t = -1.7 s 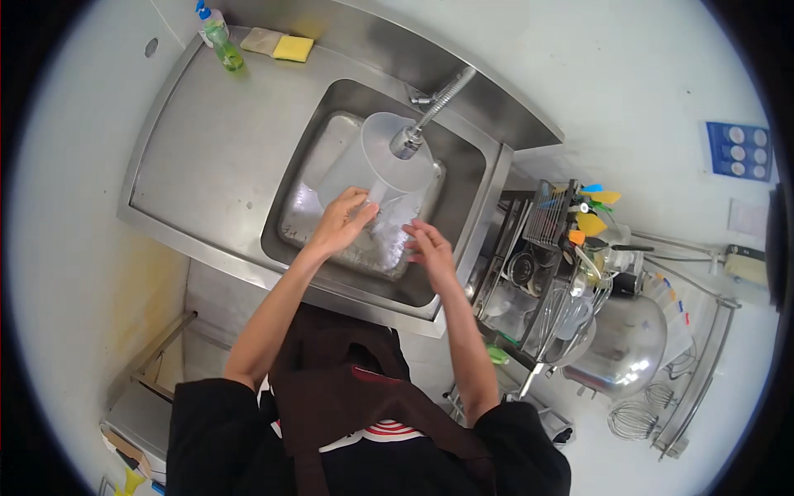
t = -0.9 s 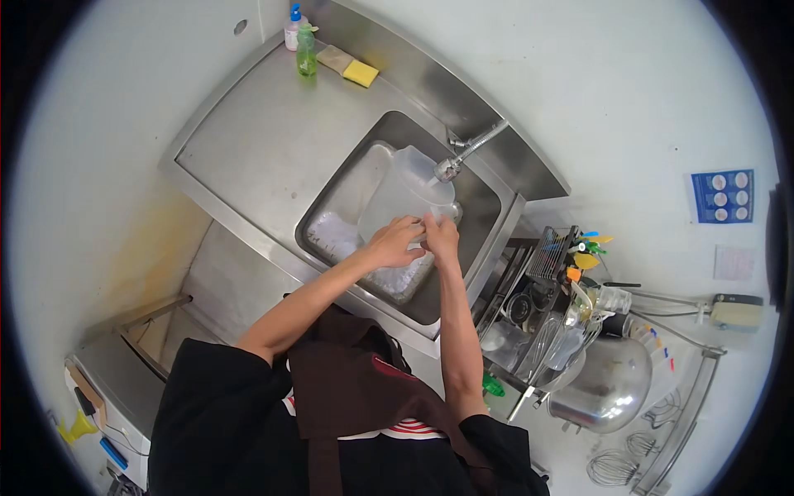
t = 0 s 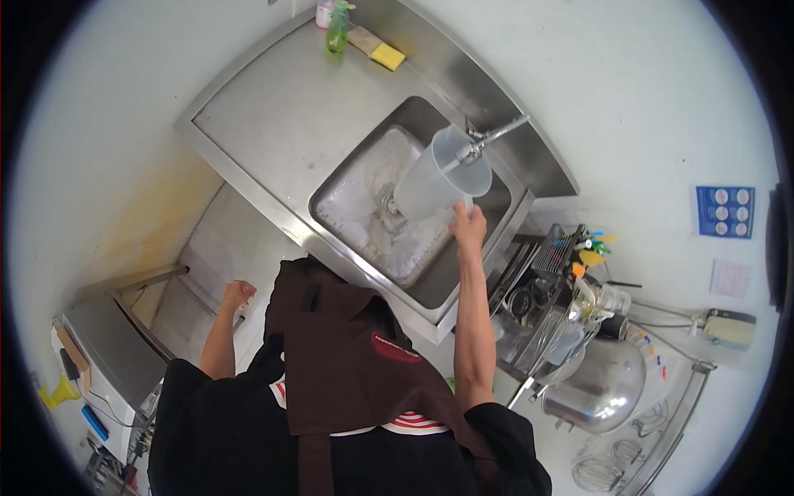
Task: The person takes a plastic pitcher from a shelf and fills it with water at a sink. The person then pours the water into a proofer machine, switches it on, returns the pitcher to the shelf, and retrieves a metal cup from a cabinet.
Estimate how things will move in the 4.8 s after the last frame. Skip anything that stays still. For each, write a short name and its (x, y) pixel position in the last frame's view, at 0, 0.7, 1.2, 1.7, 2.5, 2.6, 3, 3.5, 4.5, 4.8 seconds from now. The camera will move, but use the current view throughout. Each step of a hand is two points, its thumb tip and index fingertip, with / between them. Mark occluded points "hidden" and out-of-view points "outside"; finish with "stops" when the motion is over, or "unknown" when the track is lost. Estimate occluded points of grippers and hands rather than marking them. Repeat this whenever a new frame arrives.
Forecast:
translucent plastic pitcher: (444, 174) (446, 180) (445, 181) (440, 185) (432, 197) (433, 192) (447, 182) (445, 185) (435, 188) (435, 189)
left hand: (251, 286)/(251, 291) (252, 282)/(253, 290) (261, 294)/(255, 300) (248, 294)/(251, 291) (246, 323)/(249, 315) (248, 316)/(250, 308) (259, 295)/(261, 299) (256, 277)/(248, 296) (255, 279)/(254, 291) (255, 281)/(254, 292)
right hand: (459, 205)/(458, 209) (463, 209)/(459, 212) (462, 212)/(460, 213) (459, 213)/(457, 212) (457, 214)/(457, 209) (457, 215)/(456, 211) (460, 214)/(460, 213) (454, 214)/(455, 216) (451, 217)/(451, 218) (450, 219)/(450, 219)

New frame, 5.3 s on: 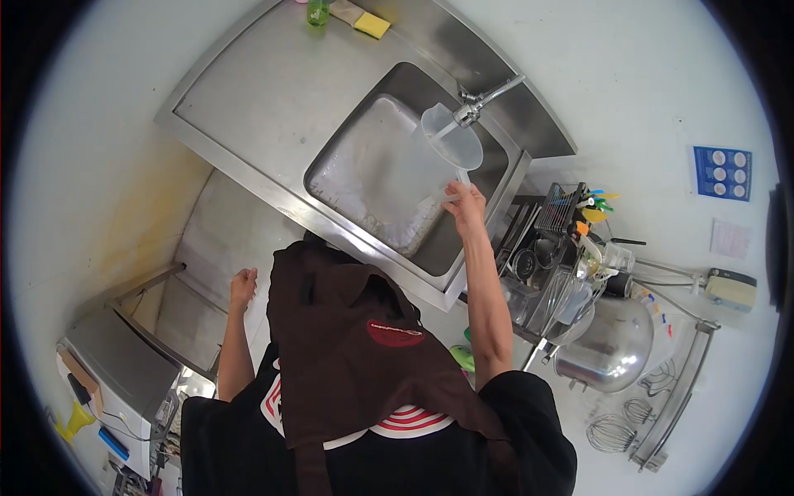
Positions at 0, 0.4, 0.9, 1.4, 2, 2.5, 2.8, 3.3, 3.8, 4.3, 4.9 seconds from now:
left hand: (255, 269)/(255, 279) (252, 269)/(253, 280) (250, 270)/(251, 281) (252, 269)/(254, 280) (253, 270)/(256, 281) (251, 274)/(254, 283) (251, 274)/(253, 283) (250, 274)/(253, 284) (250, 277)/(252, 285) (243, 279)/(246, 287) (237, 287)/(239, 296)

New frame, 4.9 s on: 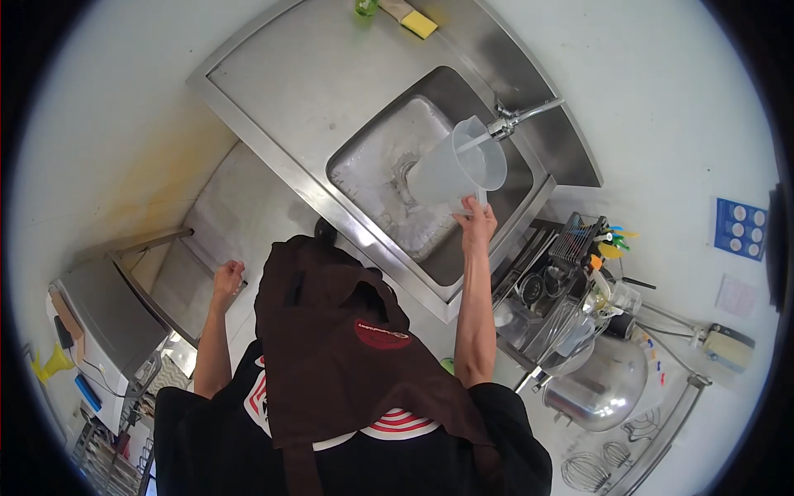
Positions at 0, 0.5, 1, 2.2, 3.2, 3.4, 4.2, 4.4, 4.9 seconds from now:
translucent plastic pitcher: (458, 164) (457, 164) (457, 167) (457, 161) (473, 164) (475, 164) (463, 195) (458, 230) (353, 384)
chrome faucet handle: (500, 105) (500, 105) (500, 105) (500, 105) (497, 105) (499, 103) (526, 107) hidden hidden
left hand: (241, 262)/(241, 271) (251, 257)/(251, 266) (250, 259)/(252, 268) (254, 232)/(248, 247) (504, 94)/(500, 100) (503, 90)/(500, 98) (437, 154)/(428, 156) (431, 219)/(416, 215) (317, 404)/(311, 400)
right hand: (472, 200)/(473, 199) (474, 200)/(475, 198) (474, 202)/(475, 200) (474, 198)/(475, 197) (473, 207)/(473, 211) (473, 207)/(475, 214) (469, 254)/(469, 258) (471, 283)/(471, 283) (414, 383)/(412, 372)

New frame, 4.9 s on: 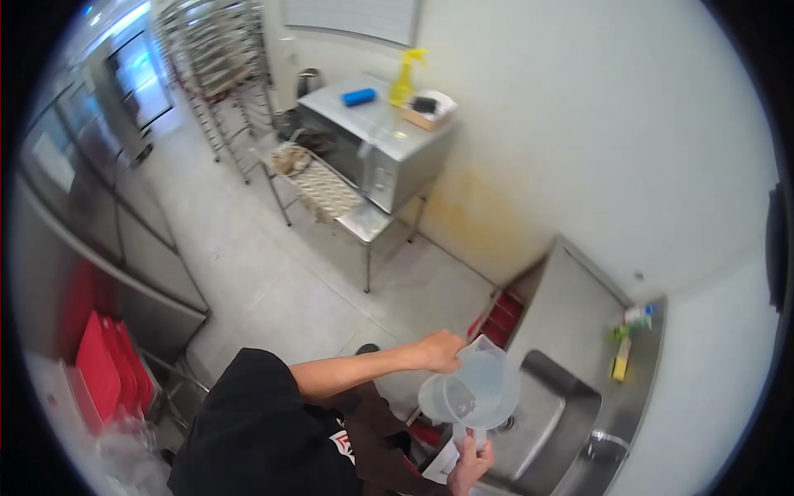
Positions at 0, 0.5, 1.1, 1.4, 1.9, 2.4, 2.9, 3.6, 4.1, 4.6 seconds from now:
translucent plastic pitcher: (474, 387) (265, 290) (166, 194) (150, 162) (139, 130) (142, 101) (143, 87) (150, 71) (146, 70) (140, 76)
left hand: (453, 357)/(451, 352) (230, 285)/(227, 284) (144, 203)/(142, 207) (134, 173)/(132, 177) (126, 137)/(124, 139) (132, 106)/(130, 107) (134, 91)/(133, 92) (143, 74)/(142, 75) (141, 72)/(140, 73) (136, 79)/(135, 79)
right hand: (466, 440)/(472, 436) (296, 338)/(302, 340) (188, 201)/(192, 201) (167, 159)/(172, 157) (152, 128)/(154, 127) (152, 98)/(153, 98) (151, 86)/(152, 85) (157, 68)/(158, 68) (153, 67)/(154, 66) (145, 71)/(148, 70)

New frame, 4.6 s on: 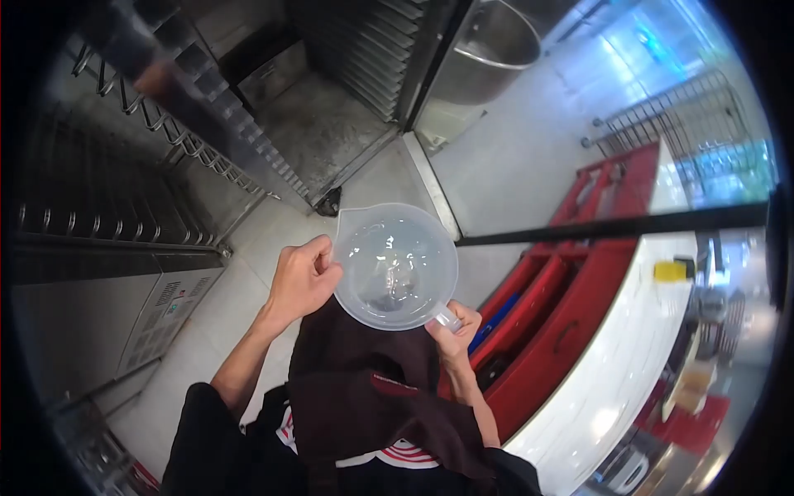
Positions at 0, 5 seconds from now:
translucent plastic pitcher: (395, 267) (305, 46)
left hand: (331, 265)/(316, 269) (126, 111)/(98, 106)
right hand: (431, 321)/(449, 331) (316, 49)/(319, 51)

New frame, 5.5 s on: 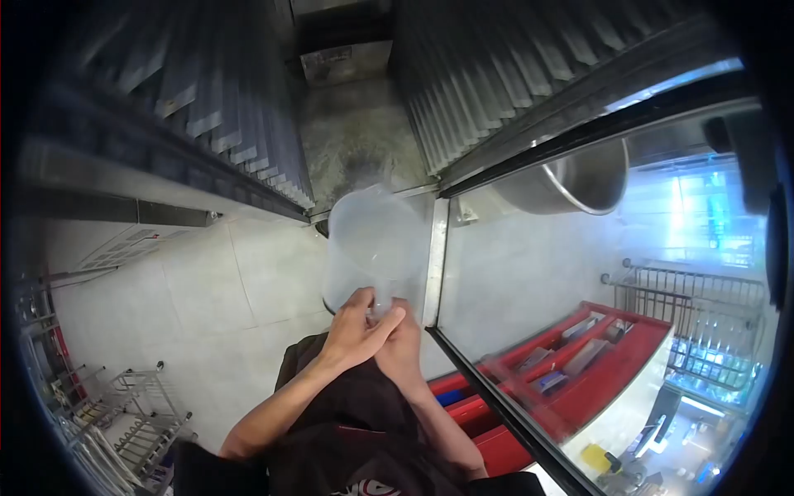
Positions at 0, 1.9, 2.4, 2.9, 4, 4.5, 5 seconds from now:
translucent plastic pitcher: (376, 252) hidden hidden hidden (96, 415) (69, 411) hidden

